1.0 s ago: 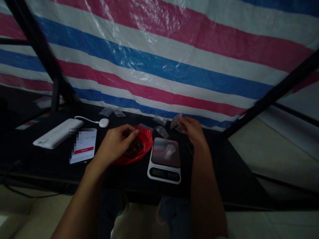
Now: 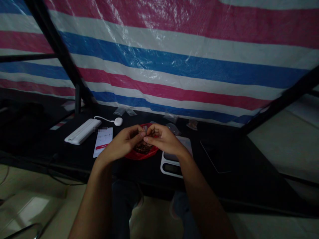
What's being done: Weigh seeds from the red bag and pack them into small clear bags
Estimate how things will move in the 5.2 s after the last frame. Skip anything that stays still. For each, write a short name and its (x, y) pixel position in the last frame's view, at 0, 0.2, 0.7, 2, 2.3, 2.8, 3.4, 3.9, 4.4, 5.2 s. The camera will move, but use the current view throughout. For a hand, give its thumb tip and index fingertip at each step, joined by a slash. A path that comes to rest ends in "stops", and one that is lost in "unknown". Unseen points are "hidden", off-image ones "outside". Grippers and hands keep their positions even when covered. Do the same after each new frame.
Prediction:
small clear zip bag: (145, 134) (145, 134) (145, 136) (134, 135) (137, 136) (144, 133) (142, 129) (181, 118) (184, 128) (184, 128)
small clear zip bag: (192, 124) (192, 124) (192, 124) (192, 124) (192, 124) (192, 124) (192, 124) (192, 124) (192, 124) (184, 112)
left hand: (148, 133)/(144, 139) (148, 133)/(144, 139) (147, 135)/(144, 140) (131, 140)/(129, 127) (138, 138)/(136, 124) (145, 136)/(142, 121) (143, 131)/(141, 117) (144, 146)/(147, 140) (146, 139)/(147, 134) (150, 122)/(142, 134)
right hand: (141, 141)/(147, 136) (142, 141)/(146, 136) (147, 139)/(147, 135) (143, 142)/(145, 138) (141, 148)/(138, 129) (141, 144)/(141, 130) (140, 141)/(141, 125) (181, 124)/(187, 114) (192, 129)/(190, 125) (183, 112)/(183, 115)

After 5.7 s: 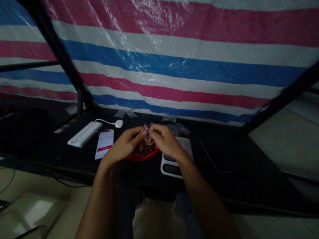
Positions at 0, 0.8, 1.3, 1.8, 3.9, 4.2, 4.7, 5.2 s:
small clear zip bag: (147, 134) (144, 139) (141, 134) (139, 131) (194, 130) stops
left hand: (149, 132)/(146, 141) (139, 136)/(136, 144) (138, 134)/(136, 129) (140, 130)/(137, 125) (145, 145)/(146, 140) (141, 141)/(144, 140) (141, 141)/(144, 140) (143, 142)/(147, 138)
right hand: (149, 132)/(150, 137) (142, 146)/(141, 136) (139, 137)/(143, 127) (139, 145)/(142, 130) (148, 141)/(144, 141) (150, 138)/(147, 141) (152, 137)/(148, 136) (182, 141)/(178, 139)

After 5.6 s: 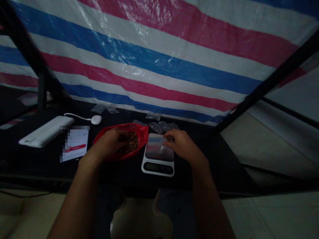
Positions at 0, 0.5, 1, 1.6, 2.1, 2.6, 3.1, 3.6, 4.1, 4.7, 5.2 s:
right hand: (165, 143)/(161, 139) (166, 140)/(159, 140) (139, 134)/(133, 134) (135, 135)/(130, 137) (165, 142)/(162, 141) (164, 143)/(162, 140) (131, 145)/(128, 141) (137, 140)/(131, 140) (163, 137)/(159, 135) (163, 141)/(162, 141) (127, 146)/(123, 143)

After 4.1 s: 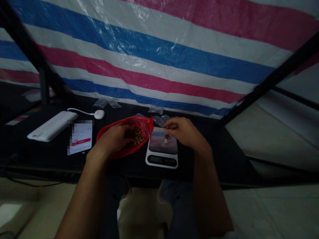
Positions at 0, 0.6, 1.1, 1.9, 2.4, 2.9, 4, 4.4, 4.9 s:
left hand: (130, 139)/(134, 132) (130, 141)/(133, 131) (126, 137)/(131, 135) (131, 136)/(135, 135) (136, 137)/(137, 137) (135, 136)/(137, 137) (136, 136)/(137, 136) (136, 136)/(137, 136) (137, 133)/(138, 134)
right hand: (167, 130)/(162, 128) (166, 135)/(165, 134) (131, 140)/(126, 136) (160, 129)/(157, 129) (167, 137)/(166, 138) (172, 135)/(166, 135) (169, 135)/(164, 131) (175, 126)/(170, 125) (182, 128)/(178, 123)

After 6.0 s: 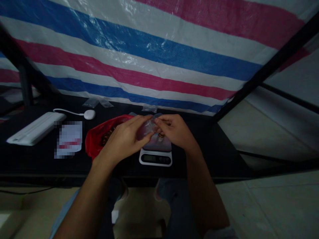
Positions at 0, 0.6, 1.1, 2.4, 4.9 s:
small clear zip bag: (149, 128) (152, 135) (149, 132) (140, 128) (170, 120)
tiny clear plastic cup: (160, 137) (164, 133) (159, 127) (161, 132) hidden
left hand: (152, 132)/(153, 117) (153, 140)/(156, 129) (155, 138)/(154, 119) (139, 120)/(141, 107) (123, 140)/(127, 134)
right hand: (155, 120)/(152, 127) (160, 140)/(158, 134) (160, 133)/(155, 126) (160, 139)/(157, 129) (130, 131)/(126, 133)

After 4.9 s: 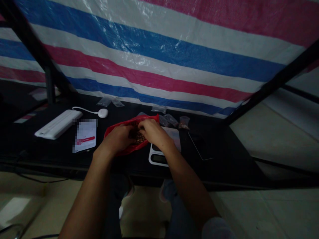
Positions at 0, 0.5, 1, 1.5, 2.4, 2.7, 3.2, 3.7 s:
left hand: (134, 139)/(138, 133) (134, 137)/(137, 130) (139, 136)/(142, 133) (134, 132)/(140, 132) (132, 135)/(136, 133) (132, 135)/(136, 133) (133, 133)/(137, 133) (135, 134)/(141, 132)
right hand: (141, 131)/(137, 132) (161, 128)/(157, 127) (167, 132)/(162, 130) (169, 131)/(166, 133) (139, 134)/(135, 133) (140, 135)/(136, 135) (150, 129)/(146, 130) (167, 133)/(165, 134)

